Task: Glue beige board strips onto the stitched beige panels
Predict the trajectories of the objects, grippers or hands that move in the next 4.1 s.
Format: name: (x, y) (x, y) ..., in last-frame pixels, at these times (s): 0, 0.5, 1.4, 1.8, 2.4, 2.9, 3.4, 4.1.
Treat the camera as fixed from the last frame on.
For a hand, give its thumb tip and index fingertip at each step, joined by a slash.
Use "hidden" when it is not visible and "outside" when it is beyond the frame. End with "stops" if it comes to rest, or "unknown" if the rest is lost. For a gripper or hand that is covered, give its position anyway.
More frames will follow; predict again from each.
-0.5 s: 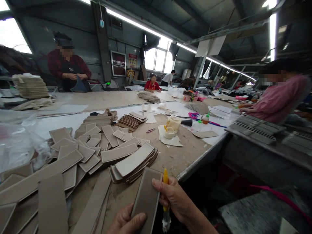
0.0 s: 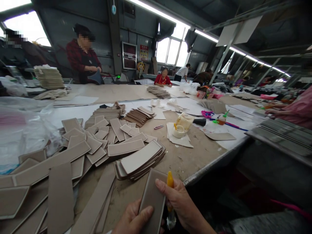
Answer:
yellow-handled glue brush: (171, 198) (176, 177) (186, 173) (211, 182) (165, 191) (176, 180) (172, 188) (177, 179)
stitched beige panel with board strip: (154, 201) (149, 186) (115, 147) stops
stitched beige panel: (141, 157) (141, 157) (141, 157) (137, 152) (151, 190) (149, 193) stops
left hand: (154, 207)/(160, 210) (134, 191)/(135, 196) (129, 168)/(126, 159) (125, 166)/(121, 150) (134, 221)/(130, 197) (133, 219)/(129, 195) stops
right hand: (157, 181)/(157, 190) (168, 161)/(171, 174) (189, 156)/(183, 159) (217, 163)/(209, 166) (172, 180)/(165, 184) (172, 176)/(176, 176) (167, 187)/(166, 185) (174, 177)/(175, 179)

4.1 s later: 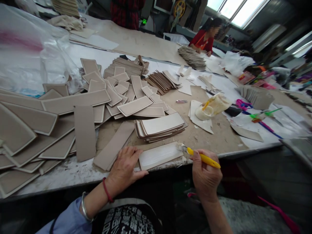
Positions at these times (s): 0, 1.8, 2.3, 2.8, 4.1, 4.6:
yellow-handled glue brush: (199, 156) hidden hidden hidden (118, 180) (104, 170)
beige board strip: (114, 145) (114, 145) (114, 145) (112, 145) (83, 159) (73, 154)
left hand: (145, 169)/(143, 153) (112, 159)/(109, 144) (109, 160)/(106, 143) (105, 161)/(104, 144) (85, 170)/(99, 159) (76, 167)/(93, 156)

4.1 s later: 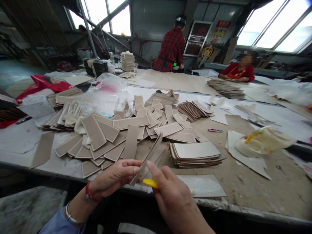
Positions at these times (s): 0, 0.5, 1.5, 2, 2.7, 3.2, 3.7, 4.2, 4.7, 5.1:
yellow-handled glue brush: (163, 184) (153, 174) (166, 142) (186, 177) (163, 144) (211, 222) outside (229, 202) (220, 196) (219, 194)
stitched beige panel: (197, 186) (197, 186) (197, 186) (197, 186) (197, 186) (197, 186) (197, 186) (192, 190) stops
beige board strip: (147, 159) (142, 157) (138, 159) (146, 167) (124, 142) (172, 205) (209, 225) (192, 187) (190, 185) (190, 184)
left hand: (141, 170)/(146, 166) (135, 166)/(143, 163) (131, 170)/(139, 165) (123, 157)/(128, 159) (111, 147)/(117, 145) (160, 199)/(163, 216) (178, 198)/(173, 168) (172, 196)/(174, 171) (173, 195)/(173, 170) (169, 189)/(172, 181)
right hand: (159, 182)/(150, 166) (144, 168)/(140, 161) (159, 140)/(158, 133) (168, 169)/(169, 170) (159, 142)/(156, 132) (195, 210)/(180, 192) outside/(224, 216) (207, 198)/(199, 181) (202, 198)/(194, 182) (202, 199)/(194, 183)

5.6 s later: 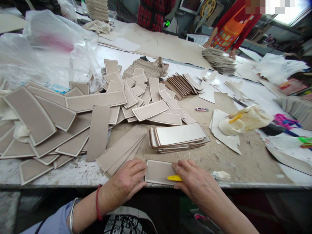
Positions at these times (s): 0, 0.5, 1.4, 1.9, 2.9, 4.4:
yellow-handled glue brush: (196, 177) (195, 178) (237, 203) (217, 194) (214, 189) (206, 207)
left hand: (145, 181)/(149, 172) (146, 182)/(152, 172) (148, 183)/(157, 172) (151, 185)/(158, 172) (149, 184)/(157, 172) (166, 190)/(175, 175)
right hand: (178, 183)/(172, 169) (179, 184)/(173, 169) (210, 183)/(208, 175) (196, 184)/(197, 167) (195, 182)/(192, 165) (193, 189)/(191, 176)

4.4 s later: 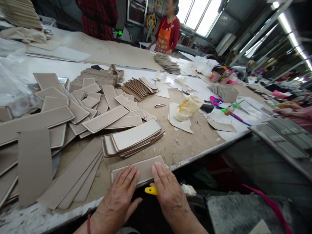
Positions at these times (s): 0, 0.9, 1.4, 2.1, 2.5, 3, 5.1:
yellow-handled glue brush: (168, 190) (174, 187) (177, 183) (183, 176) (187, 165) (206, 131) (210, 135)
stitched beige panel: (139, 172) (139, 172) (139, 171) (141, 186) (110, 108) stops
beige board strip: (139, 172) (139, 172) (139, 171) (141, 186) (110, 108) stops
stitched beige panel: (136, 135) (136, 135) (136, 135) (136, 135) (136, 135) (138, 135) (150, 173)
left hand: (136, 193)/(141, 174) (133, 205)/(139, 179) (131, 202)/(139, 181) (118, 200)/(118, 195) (92, 120)/(85, 109) (122, 150)/(121, 132) (123, 192)/(126, 165)
right hand: (157, 180)/(154, 169) (166, 179)/(158, 167) unknown

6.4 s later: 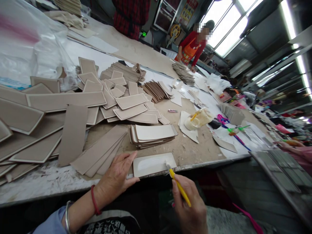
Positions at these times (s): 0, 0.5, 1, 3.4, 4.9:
yellow-handled glue brush: (178, 185) (162, 180) (169, 182) hidden (194, 195)
beige board strip: (98, 148) (98, 148) (98, 148) (111, 178) (152, 192)
left hand: (136, 176)/(138, 153) (135, 179)/(136, 153) (135, 179)/(137, 153) (86, 202)/(95, 162) (141, 180)/(135, 187)
right hand: (176, 187)/(173, 177) (165, 181)/(162, 176) (169, 182)/(165, 178) unknown

